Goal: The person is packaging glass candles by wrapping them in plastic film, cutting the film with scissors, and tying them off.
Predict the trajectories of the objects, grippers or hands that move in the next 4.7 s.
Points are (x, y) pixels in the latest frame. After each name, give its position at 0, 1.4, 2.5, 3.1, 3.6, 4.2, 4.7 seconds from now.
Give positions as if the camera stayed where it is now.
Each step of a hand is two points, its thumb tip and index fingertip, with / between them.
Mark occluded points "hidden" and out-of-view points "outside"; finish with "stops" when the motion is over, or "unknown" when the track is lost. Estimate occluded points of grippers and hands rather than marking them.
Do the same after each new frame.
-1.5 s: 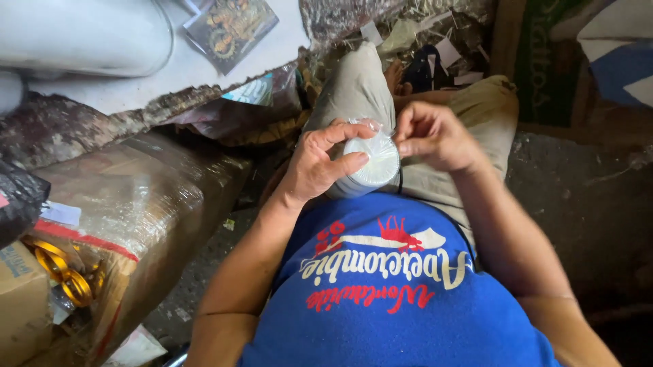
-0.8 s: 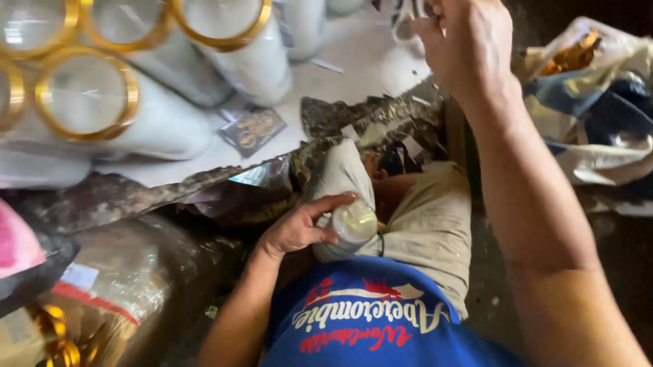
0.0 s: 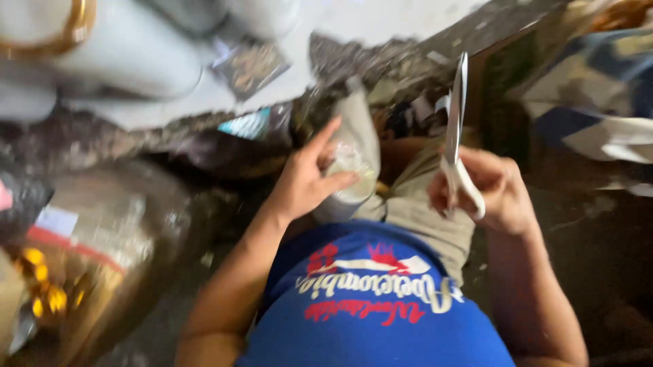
white glass candle with gold rim: (345, 186) (350, 185) (350, 196) (354, 195) (341, 183) (342, 147) (348, 147)
white-handled scissors: (455, 153) (460, 144) outside outside outside outside hidden
left hand: (354, 177)/(344, 127) (362, 177)/(363, 138) (362, 186)/(357, 192) (360, 188)/(361, 189) (354, 209)/(347, 184) (345, 141)/(348, 126) (366, 166)/(360, 130)
right hand: (454, 204)/(446, 151) (453, 189)/(461, 146) outside outside outside (458, 121)/(462, 38) (374, 127)/(402, 70)

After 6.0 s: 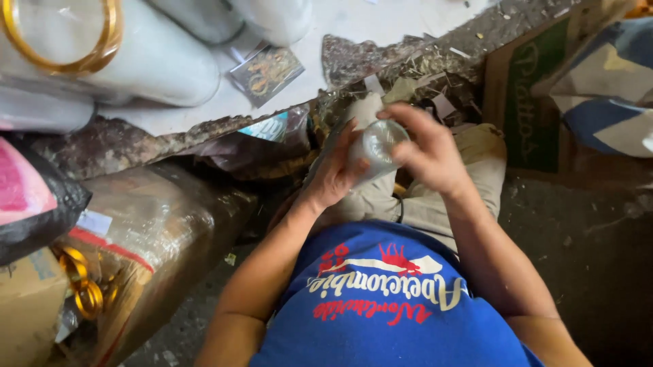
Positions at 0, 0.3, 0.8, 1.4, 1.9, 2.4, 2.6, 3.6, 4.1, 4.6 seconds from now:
white glass candle with gold rim: (375, 151) (382, 156) (363, 156) (378, 152) (372, 152) (359, 142) (356, 141) (351, 191) (350, 190) (352, 186)
left hand: (369, 162)/(354, 117) (358, 175)/(341, 123) (386, 182)/(340, 114) (397, 181)/(352, 116) (389, 178)/(344, 117) (377, 165)/(331, 111) (381, 172)/(325, 110) (381, 181)/(366, 129) stops
right hand: (388, 147)/(386, 107) (411, 114)/(398, 109) (386, 171)/(388, 136) (402, 157)/(406, 149) (397, 163)/(400, 173) (379, 158)/(383, 168) (373, 159)/(375, 169) unknown

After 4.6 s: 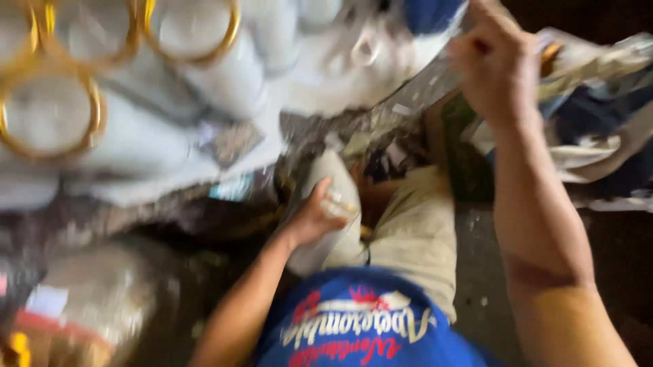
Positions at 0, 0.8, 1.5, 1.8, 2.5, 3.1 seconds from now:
white glass candle with gold rim: (322, 232) (326, 235) (325, 233) (324, 233) (340, 233) (312, 225)
left hand: (347, 221)/(329, 178) (363, 228)/(337, 182) (354, 224)/(333, 179) (348, 232)/(333, 179) (354, 269)/(340, 189) (331, 244)/(314, 193)
right hand: (469, 46)/(463, 34) (348, 207)/(361, 203) (357, 227)/(369, 219) (352, 229)/(364, 222) (360, 208)/(365, 201) (342, 220)/(340, 228)

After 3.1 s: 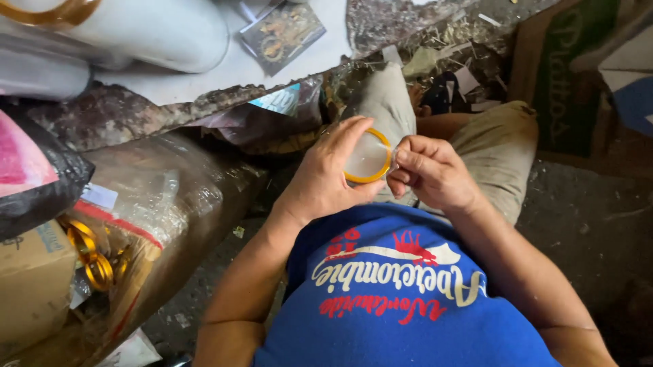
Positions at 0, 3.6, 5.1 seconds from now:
white glass candle with gold rim: (364, 158) (367, 162) (382, 163)
left hand: (383, 183)/(374, 121) (403, 154)/(374, 93) (416, 160)/(392, 103)
right hand: (399, 157)/(396, 166) outside (420, 159)/(431, 152)

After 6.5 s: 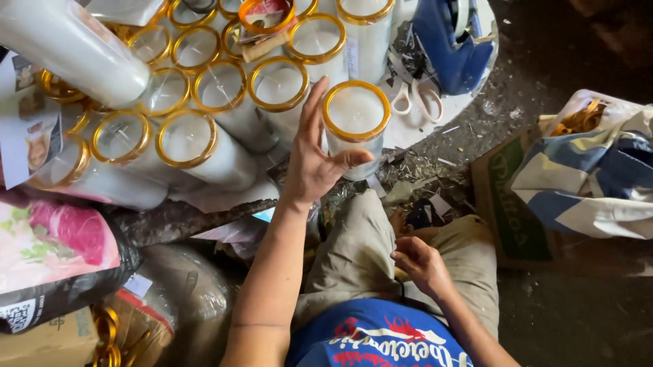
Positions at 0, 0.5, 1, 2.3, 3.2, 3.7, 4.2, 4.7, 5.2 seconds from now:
white glass candle with gold rim: (355, 131) (351, 123) (358, 122) (361, 110) (368, 113) (370, 106) (362, 105) (362, 105) (389, 159)
left hand: (373, 163)/(322, 79) (377, 155)/(316, 82) (374, 162)/(346, 95) (375, 147)/(347, 88) (389, 158)/(324, 82) (396, 130)/(352, 63) (393, 128)/(320, 54) (392, 139)/(321, 79) (392, 182)/(384, 138)

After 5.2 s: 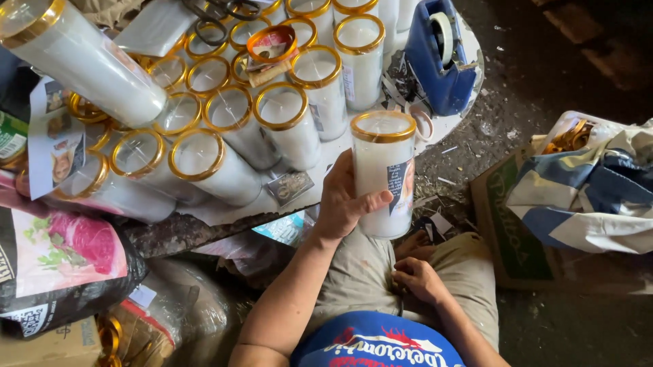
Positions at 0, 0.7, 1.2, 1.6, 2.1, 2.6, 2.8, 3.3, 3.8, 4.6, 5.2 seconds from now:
white glass candle with gold rim: (385, 175) (362, 125) stops
strip of clear tape: hidden hidden hidden (476, 55) (478, 140) (461, 152) hidden hidden hidden hidden (438, 195)
left hand: (386, 195)/(380, 156) (378, 160)/(342, 109) (395, 192)/(358, 150) (454, 201)/(451, 164) (477, 98)/(481, 113) (467, 131)/(471, 136) (471, 148)/(469, 148) (459, 177)/(453, 171) (482, 156)/(484, 163) (480, 194)/(482, 193) (426, 177)/(428, 158)
right hand: (393, 274)/(396, 270) (394, 273)/(396, 268) (495, 78)/(494, 76) (477, 43)/(491, 6) (503, 175)/(510, 152) (468, 85)/(462, 66) (470, 85)/(455, 66) (508, 109)/(517, 75) (494, 119)/(496, 114) (466, 84)/(457, 69) (431, 170)/(427, 137)

